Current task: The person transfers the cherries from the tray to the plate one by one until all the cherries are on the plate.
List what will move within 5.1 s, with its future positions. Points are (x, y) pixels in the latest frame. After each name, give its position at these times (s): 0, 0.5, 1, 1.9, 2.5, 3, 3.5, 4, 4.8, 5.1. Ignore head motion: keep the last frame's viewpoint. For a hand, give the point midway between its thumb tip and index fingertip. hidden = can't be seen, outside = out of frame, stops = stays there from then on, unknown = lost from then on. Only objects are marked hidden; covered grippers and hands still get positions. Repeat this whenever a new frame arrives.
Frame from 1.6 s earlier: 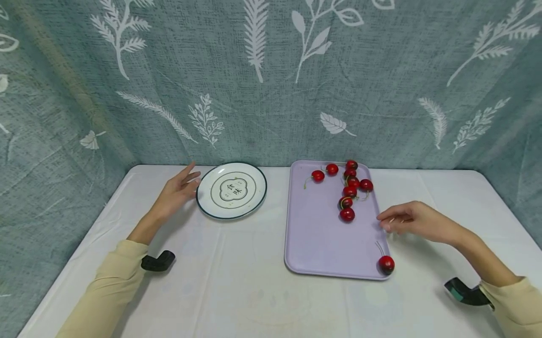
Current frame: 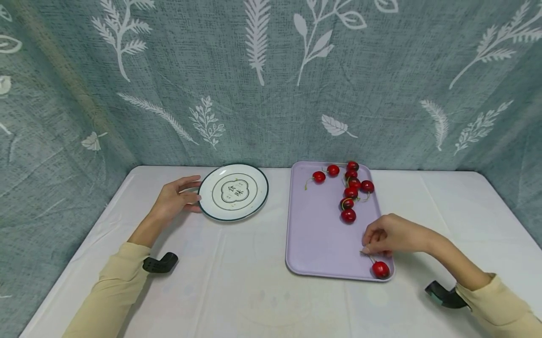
red cherry: (380, 269) (382, 269) (373, 269) (329, 236) (298, 215) (283, 192) (260, 188) (241, 181) (222, 172) (221, 175)
right hand: (352, 249) (348, 252) (346, 245) (328, 217) (304, 204) (290, 193) (266, 188) (246, 181) (226, 172) (222, 175)

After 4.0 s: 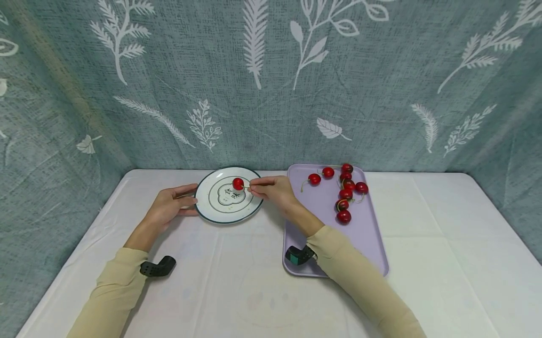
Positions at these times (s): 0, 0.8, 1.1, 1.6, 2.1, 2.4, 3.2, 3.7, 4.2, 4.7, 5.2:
red cherry: (238, 184) (219, 175) (218, 178) (220, 179) (220, 180) (224, 180) stops
right hand: (242, 184) (223, 175) (219, 179) (221, 181) (227, 178) (229, 176) (257, 163) (283, 169) (318, 174) (346, 180) (353, 194)

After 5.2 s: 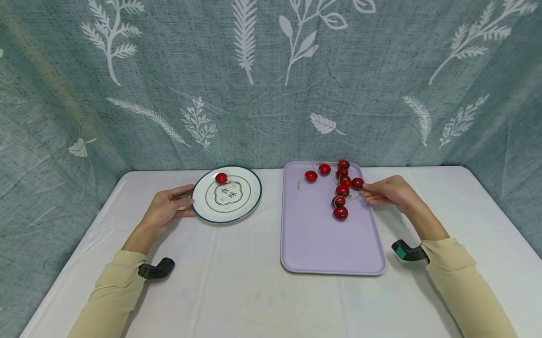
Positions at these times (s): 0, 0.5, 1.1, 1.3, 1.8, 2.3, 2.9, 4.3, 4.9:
red cherry: (357, 184) (357, 184) (358, 185) (357, 185) (357, 184) (352, 171) (326, 163) (256, 179) (234, 182)
right hand: (350, 189) (347, 192) (346, 195) (344, 195) (347, 191) (344, 178) (320, 172) (255, 185) (234, 187)

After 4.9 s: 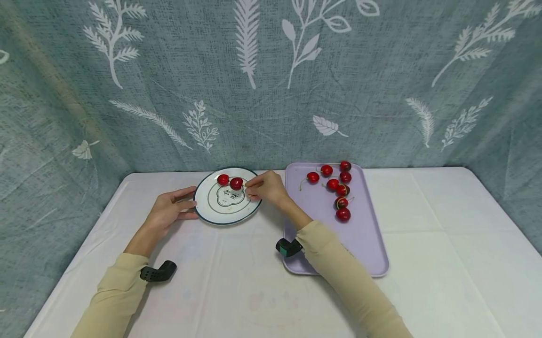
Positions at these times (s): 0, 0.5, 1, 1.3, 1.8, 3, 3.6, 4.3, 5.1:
red cherry: (236, 183) (223, 188) (215, 189) stops
right hand: (236, 188) (226, 190) (221, 189) (221, 190) (220, 182) (265, 179) (320, 186) (342, 200) (340, 198)

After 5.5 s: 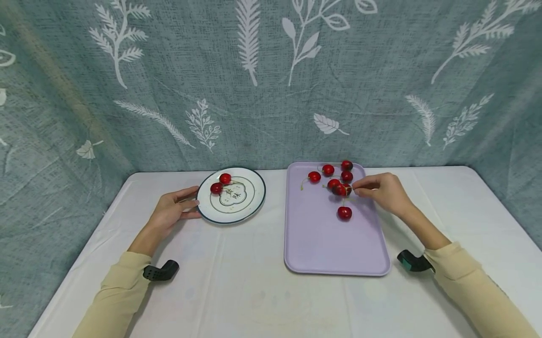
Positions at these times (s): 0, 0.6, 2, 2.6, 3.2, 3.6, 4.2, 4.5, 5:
red cherry: (339, 191) (321, 184) (265, 179) (243, 179) (221, 195) (215, 195) stops
right hand: (341, 189) (324, 184) (270, 180) (250, 181) (226, 193) (221, 193) (219, 191) (218, 191) (222, 184)

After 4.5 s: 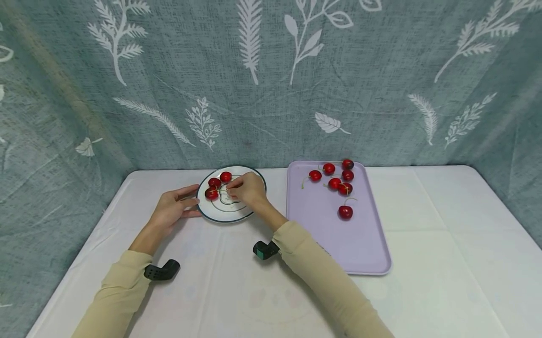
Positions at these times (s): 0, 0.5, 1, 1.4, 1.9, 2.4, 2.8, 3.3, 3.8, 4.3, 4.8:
red cherry: (346, 212) (346, 212) (346, 212) (346, 212) (346, 212) (346, 212) (346, 212) (347, 211) (342, 201) (325, 193) (296, 191)
right hand: (218, 190) (223, 183) (240, 177) (256, 176) (285, 187) (320, 192) (335, 192) (340, 198) (340, 194) (325, 185) (298, 184)

